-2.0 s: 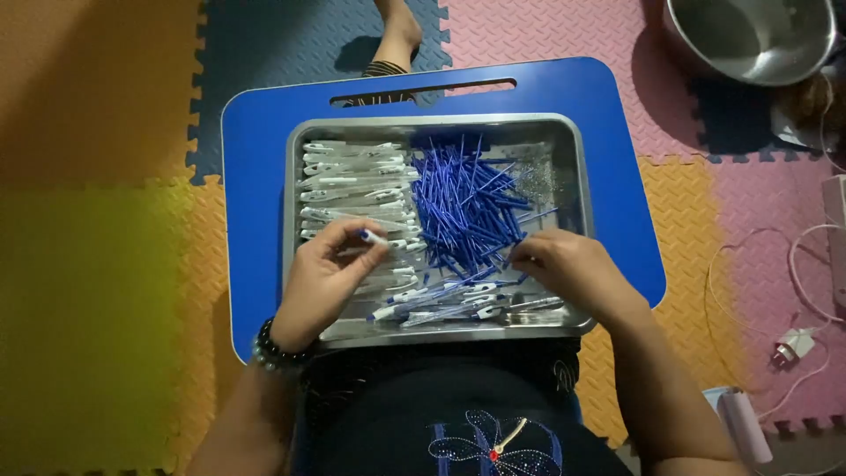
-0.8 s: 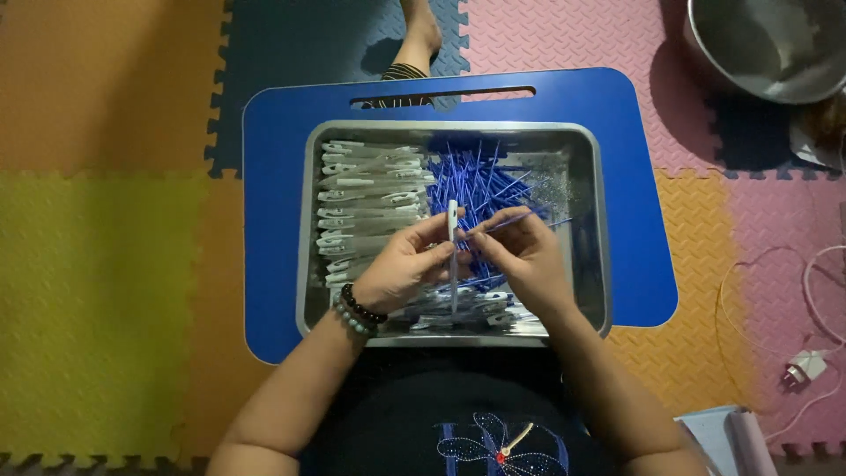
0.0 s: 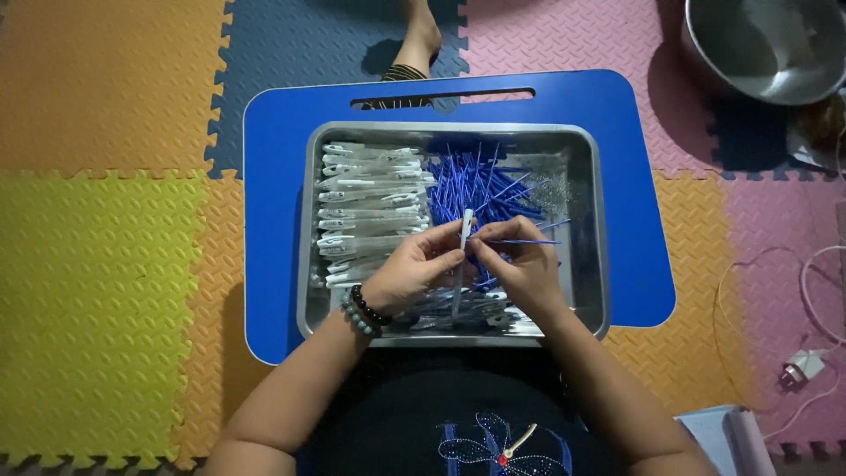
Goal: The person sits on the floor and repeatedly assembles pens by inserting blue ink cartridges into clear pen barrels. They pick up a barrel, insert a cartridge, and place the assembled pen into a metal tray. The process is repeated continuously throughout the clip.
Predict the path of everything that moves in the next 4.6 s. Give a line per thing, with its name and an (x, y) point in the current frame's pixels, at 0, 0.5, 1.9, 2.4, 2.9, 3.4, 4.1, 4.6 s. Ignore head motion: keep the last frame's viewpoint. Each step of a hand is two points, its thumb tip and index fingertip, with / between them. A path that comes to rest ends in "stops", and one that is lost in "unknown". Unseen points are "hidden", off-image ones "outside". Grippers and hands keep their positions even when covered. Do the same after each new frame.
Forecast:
blue ink cartridge: (517, 242) (522, 245) (601, 197) (502, 219) (508, 214) hidden hidden hidden
clear plastic bowl of pens: hidden hidden hidden hidden outside outside (220, 104) (165, 267)
left hand: (461, 254)/(467, 219) (461, 256)/(467, 221) (463, 250)/(468, 227) (463, 253)/(467, 232) (463, 257)/(469, 235) (415, 222)/(421, 197) (174, 173)/(200, 172) (164, 304)/(175, 313)
right hand: (470, 245)/(483, 240) (480, 245)/(491, 239) (585, 212)/(588, 178) (494, 245)/(494, 207) (503, 241)/(507, 199) (505, 244)/(508, 204) (517, 238)/(524, 198) (518, 243)/(526, 205)

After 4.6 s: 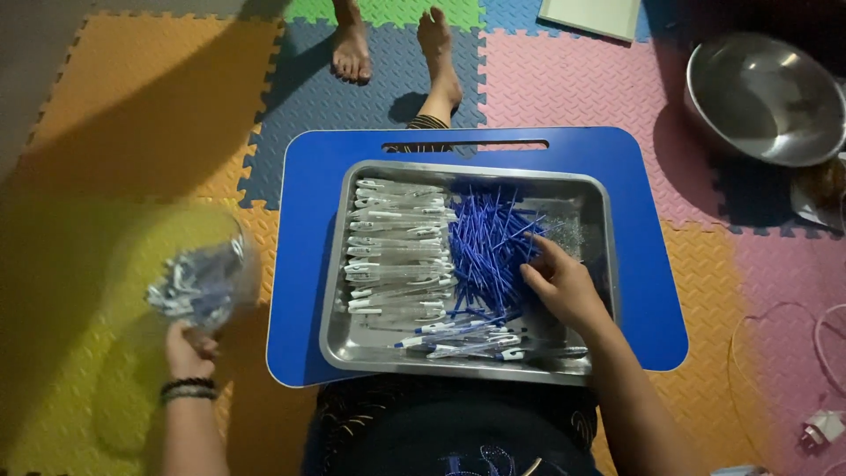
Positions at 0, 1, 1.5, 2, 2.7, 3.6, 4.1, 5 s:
clear pen barrel with white clip: hidden hidden (473, 290) (477, 305) (472, 311) (488, 329) (462, 318) (203, 277)
blue ink cartridge: hidden (537, 250) (528, 247) (508, 250) (580, 217) (523, 259) (508, 269) (639, 225)
clear plastic bowl of pens: (185, 280) (225, 298) stops
left hand: (179, 317)/(188, 326) (427, 259)/(426, 238) (478, 284)/(481, 257) (482, 299)/(489, 273) (477, 309)/(489, 278) (494, 317)/(506, 277) (476, 294)/(481, 289) (209, 293)/(201, 282)
right hand: (526, 274)/(534, 239) (518, 267)/(521, 256) (504, 260)/(498, 243) (504, 243)/(498, 250) (598, 197)/(592, 202) (521, 263)/(513, 269) (515, 255)/(512, 259) (608, 235)/(615, 231)

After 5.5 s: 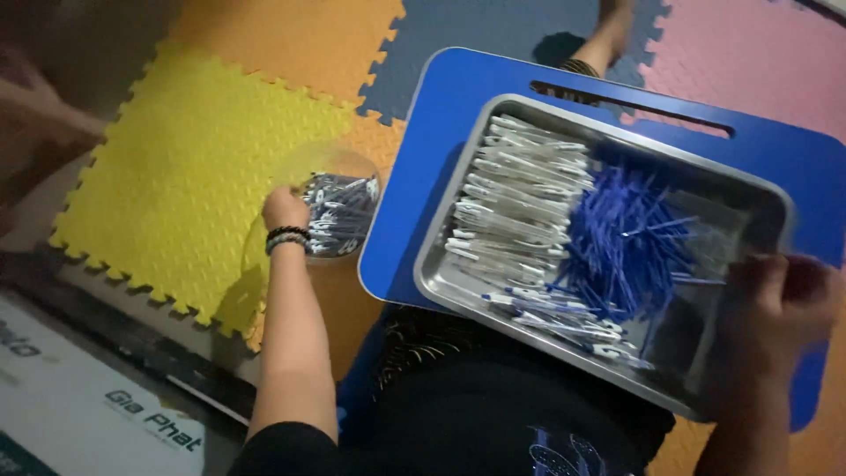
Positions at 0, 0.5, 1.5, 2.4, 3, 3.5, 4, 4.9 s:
clear pen barrel with white clip: hidden hidden hidden (538, 287) (600, 279) (575, 287) stops
blue ink cartridge: hidden hidden (827, 261) (828, 261) (682, 277) (674, 282) (654, 286) (632, 308)
left hand: (291, 200)/(298, 194) (328, 211)/(323, 210) (512, 283)/(530, 278) (526, 291)/(535, 279) (594, 246)/(601, 225) (590, 253)/(598, 238) (586, 248)/(589, 239) (585, 250)/(583, 242)
right hand: (775, 260)/(778, 262) (778, 252)/(782, 257) (783, 262)/(782, 267) (795, 259)/(796, 260) (628, 276)/(634, 268) (606, 279)/(614, 269) (596, 287)/(606, 276) (586, 280)/(595, 279)

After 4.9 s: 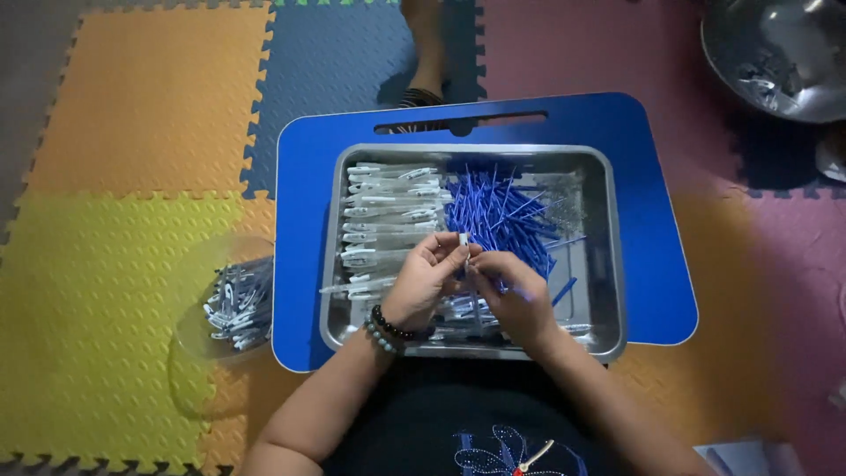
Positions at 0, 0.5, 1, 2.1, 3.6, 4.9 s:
clear pen barrel with white clip: (471, 280) (470, 301) (465, 318) (460, 303) (452, 292) (392, 251)
blue ink cartridge: (509, 283) (524, 254) (537, 228) (508, 228) (501, 246) (645, 211)
left hand: (463, 245)/(463, 238) (483, 260)/(483, 255) (487, 281)/(495, 263) (465, 262)/(471, 245) (473, 264)/(472, 269) (362, 241)/(353, 222)
right hand: (466, 272)/(470, 269) (495, 247)/(490, 250) (577, 188)/(564, 190) (516, 241)/(502, 219) (493, 258)/(485, 258) (628, 222)/(626, 221)

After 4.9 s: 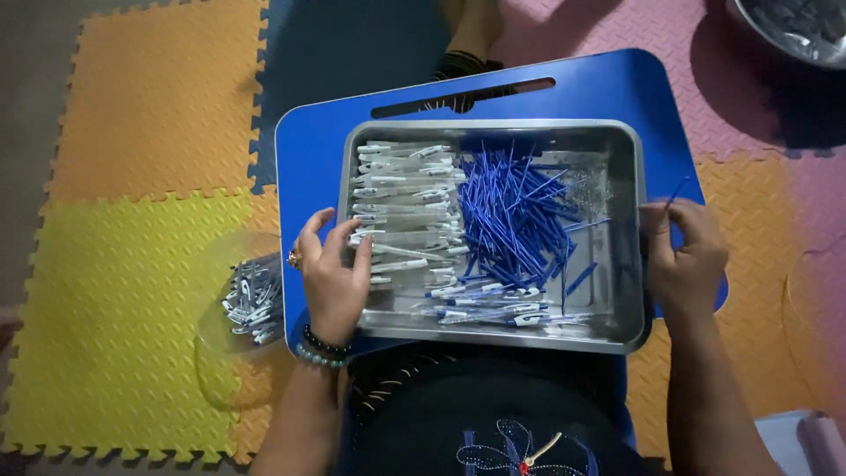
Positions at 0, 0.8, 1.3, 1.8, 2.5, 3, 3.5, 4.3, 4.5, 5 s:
clear pen barrel with white clip: hidden hidden hidden hidden (498, 306) (476, 251) stops
blue ink cartridge: (673, 198) (708, 221) (726, 232) (675, 214) (573, 179) (553, 200) (530, 218) (529, 222) (531, 224) (527, 231)
metal tray: (492, 234) (472, 250) stops
blue lap table: (494, 202) (494, 206) (487, 222) (483, 231) stops
left hand: (369, 242)/(359, 223) (317, 284)/(301, 261) (284, 282)/(273, 260) (482, 322)/(482, 327) (483, 311)/(491, 303) (476, 243)/(480, 216) (478, 242)/(477, 208) (479, 245)/(475, 211) (479, 244)/(471, 209) (475, 241)/(468, 211)
right hand: (653, 211)/(651, 210) (686, 175)/(669, 167) (706, 249)/(692, 256) (556, 218)/(544, 219) (529, 199)/(532, 193) (504, 210)/(513, 199) (489, 237)/(494, 223) (484, 239)/(492, 228) (481, 240)/(488, 228) (481, 232)/(482, 224)

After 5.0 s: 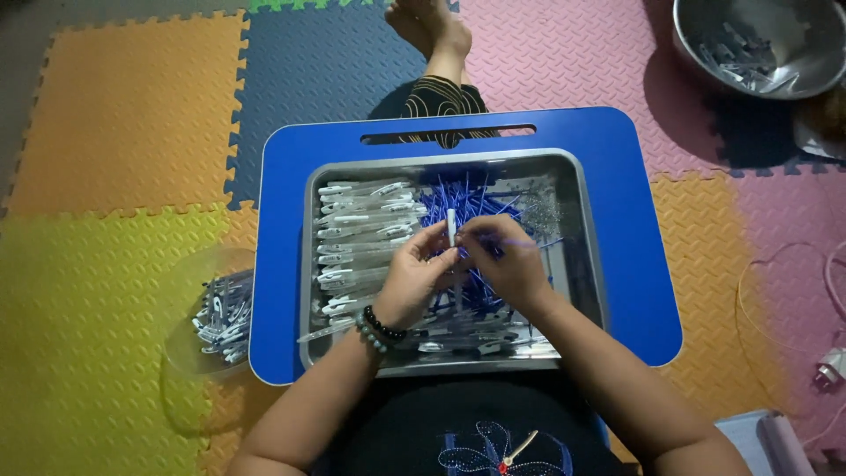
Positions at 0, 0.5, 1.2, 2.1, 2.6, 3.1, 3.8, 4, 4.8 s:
clear pen barrel with white clip: (455, 259) (459, 262) (466, 289) (479, 283) (443, 276) (434, 269) (370, 216) (372, 245) hidden
blue ink cartridge: (505, 239) (500, 232) (494, 223) (495, 222) (496, 221) (489, 232) (595, 188) (597, 191) (609, 194)
left hand: (456, 251)/(448, 223) (462, 259)/(462, 233) (469, 282)/(476, 255) (477, 254)/(478, 231) (456, 247)/(466, 237) (451, 244)/(461, 241) (382, 226)/(386, 208) (368, 264)/(390, 251) (401, 310)/(412, 302)
right hand: (462, 242)/(463, 234) (483, 217)/(476, 209) (505, 205)/(495, 211) (491, 231)/(470, 238) (502, 212)/(487, 213) (503, 216)/(497, 218) (585, 192)/(590, 187) (592, 193)/(587, 191) (583, 202)/(602, 184)

